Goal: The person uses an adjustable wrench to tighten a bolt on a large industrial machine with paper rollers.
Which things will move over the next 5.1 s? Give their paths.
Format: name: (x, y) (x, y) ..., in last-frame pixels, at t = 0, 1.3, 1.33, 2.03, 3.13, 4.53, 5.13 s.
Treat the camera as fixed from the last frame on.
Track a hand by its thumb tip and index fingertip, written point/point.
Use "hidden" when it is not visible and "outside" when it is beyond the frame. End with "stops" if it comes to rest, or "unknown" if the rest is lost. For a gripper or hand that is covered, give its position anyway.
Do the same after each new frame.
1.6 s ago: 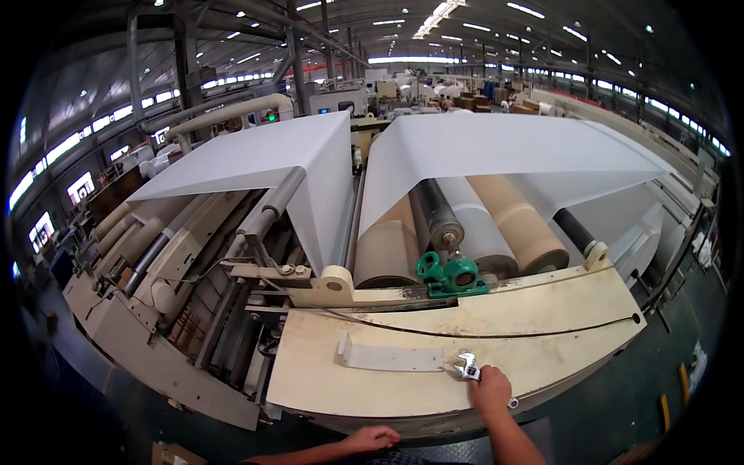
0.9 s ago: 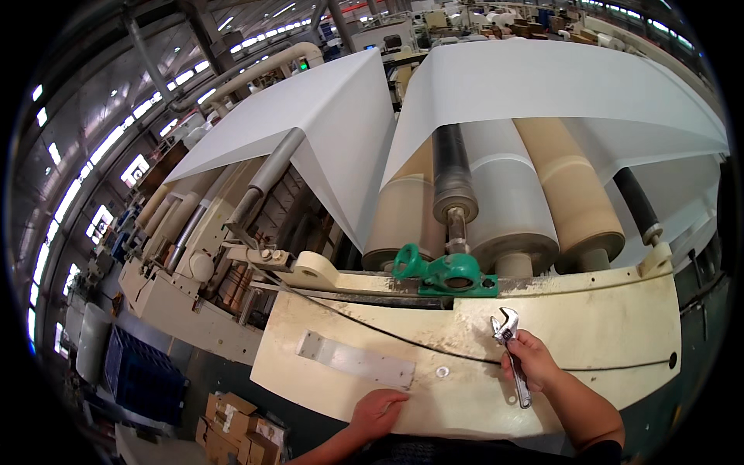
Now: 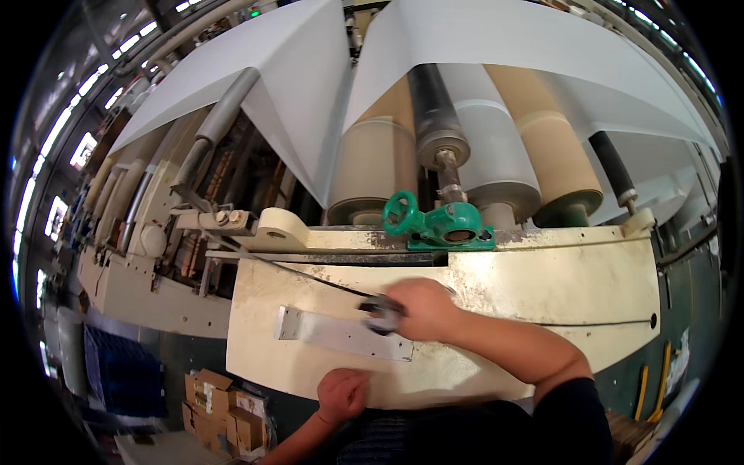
silver adjustable wrench: (382, 313) (499, 294) (505, 293) (492, 285) (497, 284) (509, 240) (311, 288)
left hand: (362, 382)/(367, 376) (366, 383)/(372, 382) (367, 383)/(372, 382) (365, 378)/(369, 377) (366, 379)/(370, 376) (560, 284)/(560, 291) (349, 390)/(348, 387)
right hand: (386, 319)/(388, 309) (488, 275)/(481, 286) (497, 270)/(489, 283) (488, 241)/(482, 265) (484, 243)/(483, 264) (505, 244)/(511, 258) (323, 287)/(326, 282)

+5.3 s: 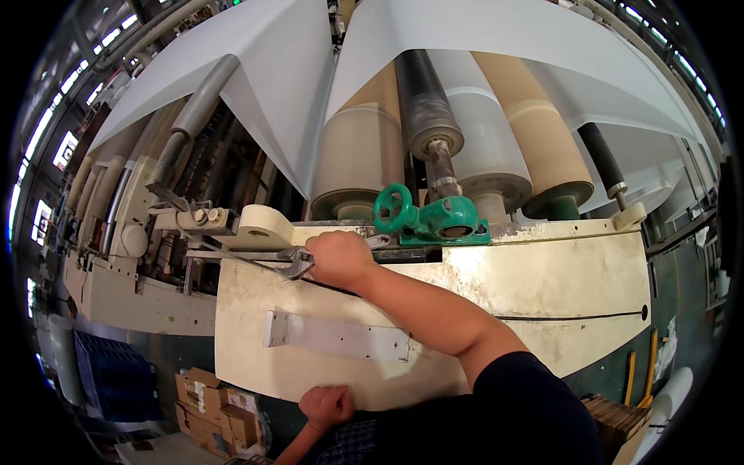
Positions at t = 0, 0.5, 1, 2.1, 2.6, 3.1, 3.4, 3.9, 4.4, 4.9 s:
silver adjustable wrench: (307, 260) (314, 245) (309, 267) (451, 306) (450, 305) (451, 305) (449, 305) stops
right hand: (312, 263)/(316, 256) (323, 253)/(325, 246) (318, 276)/(329, 272) (450, 321)/(446, 322) (449, 321)/(448, 322) (448, 321)/(448, 322) stops

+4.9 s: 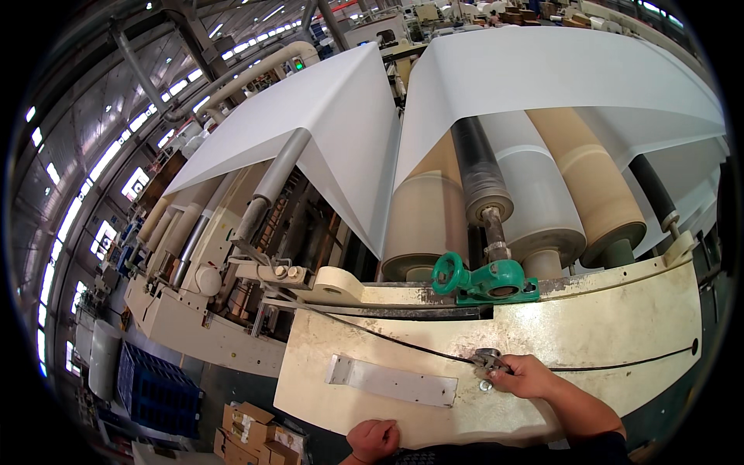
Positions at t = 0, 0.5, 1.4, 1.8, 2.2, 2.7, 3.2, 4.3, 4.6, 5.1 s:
silver adjustable wrench: (493, 362) (491, 363) (441, 374) (436, 374) (424, 378) (422, 378) (415, 373) (551, 301) (537, 309) (422, 360)
left hand: (393, 426)/(392, 425) (392, 426)/(392, 423) (373, 442)/(377, 444) (384, 436)/(385, 432) (379, 440)/(382, 451) (374, 445)/(375, 460) (374, 446)/(376, 458) (392, 431)/(394, 429) stops
right hand: (490, 377)/(491, 376) (487, 379)/(489, 376) (447, 379)/(448, 368) (440, 379)/(441, 369) (429, 381)/(431, 372) (428, 380)/(430, 371) (420, 378)/(422, 365) (553, 307)/(557, 314) (541, 315)/(543, 319) (419, 364)/(413, 353)

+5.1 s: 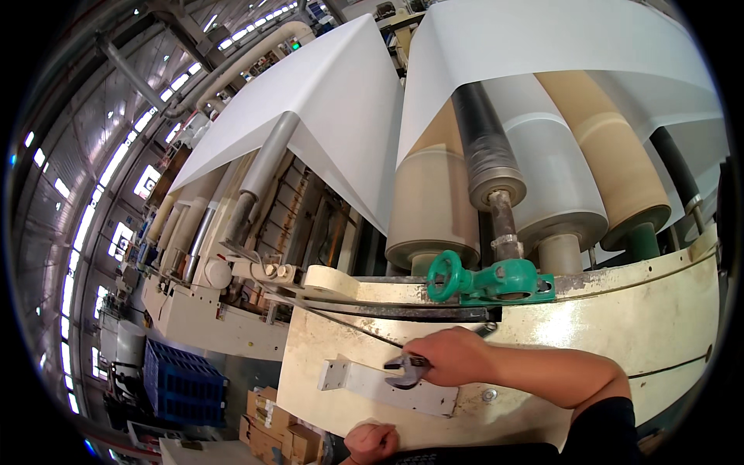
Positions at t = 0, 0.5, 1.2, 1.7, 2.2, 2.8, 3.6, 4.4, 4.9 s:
silver adjustable wrench: (421, 365) (353, 317) (359, 314) (408, 377) (567, 276) (556, 289) (569, 281) (566, 309) (570, 286)
right hand: (417, 370)/(412, 356) (358, 322)/(362, 311) (373, 314)/(378, 306) (416, 387)/(421, 367) (569, 274)/(577, 288) (551, 288)/(562, 309) (570, 279)/(583, 293) (554, 300)/(564, 324) (569, 284)/(578, 303)

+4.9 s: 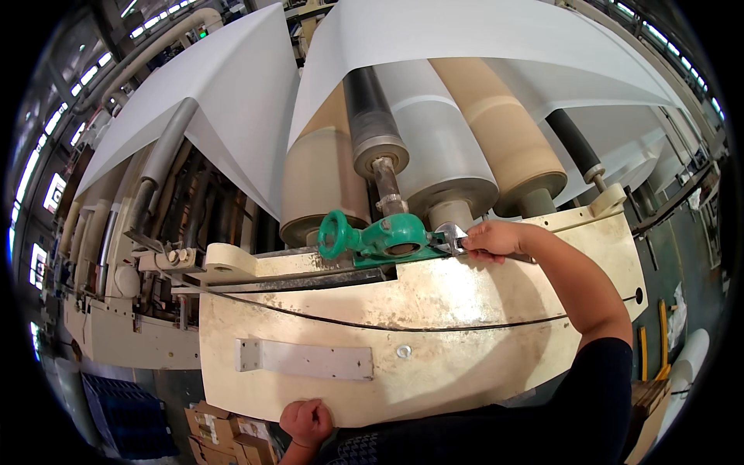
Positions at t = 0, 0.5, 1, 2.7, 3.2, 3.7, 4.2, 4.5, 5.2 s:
silver adjustable wrench: (464, 243) (457, 258) (457, 255) (447, 244) (447, 251) (449, 244) (445, 249) (452, 248) (448, 241)
right hand: (462, 241)/(474, 258) (446, 252)/(458, 273) (453, 251)/(462, 271) (445, 244)/(469, 260) (447, 247)/(457, 263) (446, 243)/(468, 260) (447, 245)/(455, 258) (452, 247)/(461, 259) (448, 241)/(467, 254)

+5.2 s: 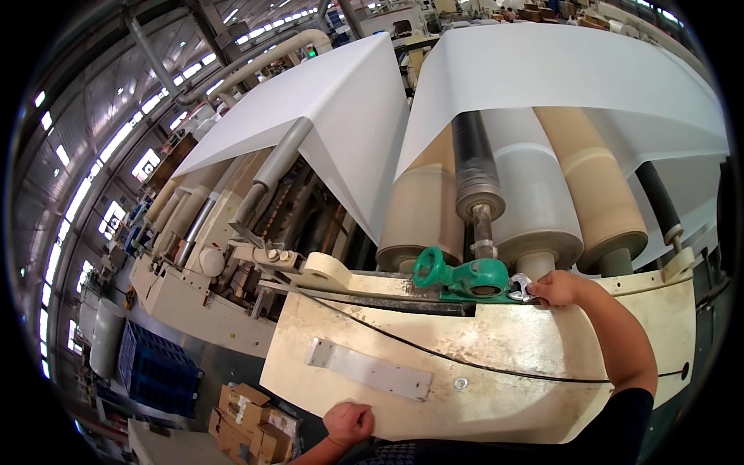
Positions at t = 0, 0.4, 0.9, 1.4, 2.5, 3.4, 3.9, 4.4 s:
silver adjustable wrench: (529, 289) (530, 291) (531, 298) (529, 299) (539, 325) (584, 279) (614, 279) (577, 278)
left hand: (367, 409)/(367, 409) (367, 409)/(369, 409) (364, 423)/(365, 427) (364, 423)/(362, 422) (370, 415)/(371, 413) (366, 415)/(369, 413) stops
right hand: (529, 289)/(543, 305) (531, 291)/(537, 302) (534, 298)/(544, 310) (532, 299)/(536, 319) (529, 307)/(527, 324) (577, 277)/(570, 282) (633, 254)/(621, 272) (598, 249)/(585, 273)

